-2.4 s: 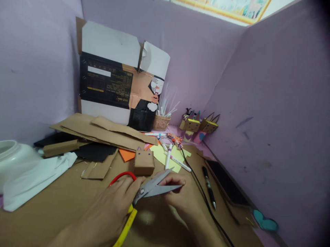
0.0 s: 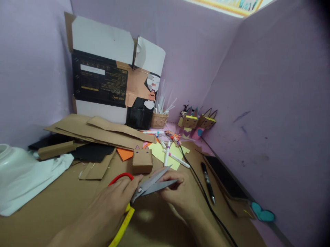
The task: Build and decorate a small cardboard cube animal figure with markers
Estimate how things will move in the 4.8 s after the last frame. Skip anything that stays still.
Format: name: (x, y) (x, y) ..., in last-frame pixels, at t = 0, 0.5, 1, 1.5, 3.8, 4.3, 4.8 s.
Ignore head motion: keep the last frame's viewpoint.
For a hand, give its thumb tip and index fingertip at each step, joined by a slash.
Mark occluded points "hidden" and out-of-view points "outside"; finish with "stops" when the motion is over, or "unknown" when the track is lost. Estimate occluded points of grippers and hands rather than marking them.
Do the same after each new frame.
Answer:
right hand: (160, 190)/(154, 189) (157, 186)/(152, 188) (154, 185)/(151, 187) (159, 180)/(161, 180) (208, 161)/(208, 160) (177, 135)/(178, 135) (175, 131)/(175, 130)

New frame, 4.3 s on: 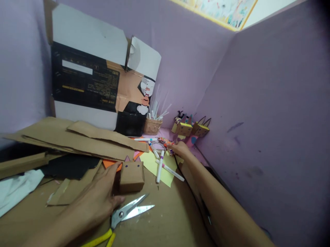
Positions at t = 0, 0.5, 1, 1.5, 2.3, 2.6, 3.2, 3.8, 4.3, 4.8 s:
cardboard cube animal with pink ears: (132, 176) (133, 175) (129, 173) (125, 174) (127, 180) (127, 180) (128, 180) (126, 178) (124, 175) (125, 175)
colorful patterned hot glue gun: (167, 143) (169, 141) (173, 143) (161, 176) (159, 181) (159, 182) (160, 181) (171, 169) (161, 154) (167, 166)
white marker: (160, 167) (160, 167) (160, 167) (160, 167) (160, 167) (160, 167) (160, 167) (160, 167) (152, 166) (151, 162)
left hand: (120, 192)/(124, 163) (128, 185)/(131, 161) (127, 184)/(123, 159) (118, 185)/(119, 161) (119, 192)/(123, 165) (119, 191)/(123, 165) (119, 192)/(124, 165) (121, 188)/(121, 164) (124, 186)/(119, 164) (125, 186)/(118, 163)
right hand: (171, 142)/(172, 142) (168, 138)/(169, 137) (171, 161)/(173, 153) (159, 190)/(158, 184) (157, 192)/(155, 184) (157, 194)/(156, 185) (156, 194)/(155, 185) (166, 182)/(170, 188) (163, 159)/(167, 164) (148, 226)/(138, 211)

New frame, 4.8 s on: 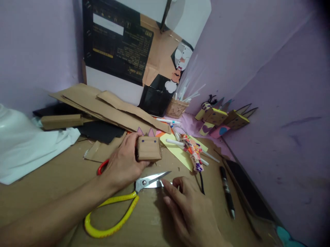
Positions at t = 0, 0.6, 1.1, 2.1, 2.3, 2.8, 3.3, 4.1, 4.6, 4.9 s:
cardboard cube animal with pink ears: (149, 148) (149, 149) (149, 149) (159, 162) (159, 162) (158, 162) (159, 160) (172, 167) (164, 172) (164, 172)
left hand: (149, 158)/(143, 136) (149, 158)/(143, 135) (148, 159)/(144, 136) (149, 169)/(157, 144) (149, 169)/(157, 143) (150, 168)/(158, 145) (154, 168)/(156, 143) (163, 172)/(150, 136) (169, 178)/(157, 149) (168, 180)/(159, 150)
right hand: (170, 199)/(160, 183) (162, 198)/(155, 181) (176, 175)/(166, 175) (177, 174)/(169, 154) (177, 174)/(168, 156) (176, 174)/(167, 155) (180, 169)/(174, 155) (181, 172)/(185, 148) (182, 170)/(191, 154) (177, 171)/(187, 156)

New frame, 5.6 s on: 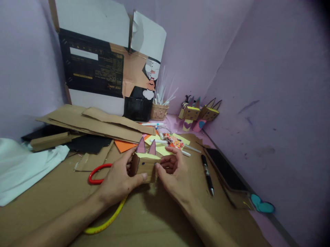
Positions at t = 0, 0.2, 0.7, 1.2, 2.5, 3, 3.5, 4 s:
cardboard cube animal with pink ears: (146, 167) (146, 167) (146, 167) (145, 167) (146, 167) (142, 163) (138, 165) (142, 167)
left hand: (148, 172)/(143, 150) (148, 172)/(144, 150) (148, 172)/(143, 149) (149, 172)/(141, 148) (149, 171)/(142, 150) (144, 164)/(137, 148) (141, 167)/(134, 150) (142, 169)/(138, 150)
right hand: (156, 164)/(165, 150) (156, 164)/(165, 150) (156, 163)/(165, 149) (158, 163)/(165, 150) (158, 162)/(165, 148) (166, 158)/(168, 151) (167, 163)/(167, 155) (162, 157)/(163, 152)

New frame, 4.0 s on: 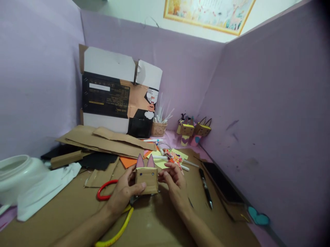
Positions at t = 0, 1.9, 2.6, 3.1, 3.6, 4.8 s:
scissors with red and yellow handles: (131, 202) (121, 165) (123, 171) (122, 171) (123, 171) (127, 177)
cardboard cube animal with pink ears: (147, 180) (150, 184) (145, 184) (144, 184) (145, 185) (158, 174)
left hand: (147, 181)/(143, 165) (128, 172)/(122, 178) (140, 178)/(134, 166) (141, 178)/(133, 166) (140, 180)/(131, 169) (134, 185)/(132, 174)
right hand: (164, 170)/(164, 166) (160, 178)/(162, 162) (163, 191)/(159, 175) (158, 194)/(152, 179) (163, 182)/(165, 169) (167, 173)/(173, 163)

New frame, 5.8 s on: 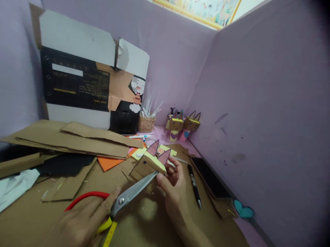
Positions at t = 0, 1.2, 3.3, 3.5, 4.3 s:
scissors with red and yellow handles: (118, 204) hidden hidden hidden (86, 181)
cardboard cube animal with pink ears: (148, 172) (148, 172) (149, 171) (146, 172) (135, 184)
right hand: (159, 173)/(168, 158) (158, 174)/(169, 164) (158, 174)/(170, 167) (159, 170)/(163, 163) (148, 178)/(146, 167)

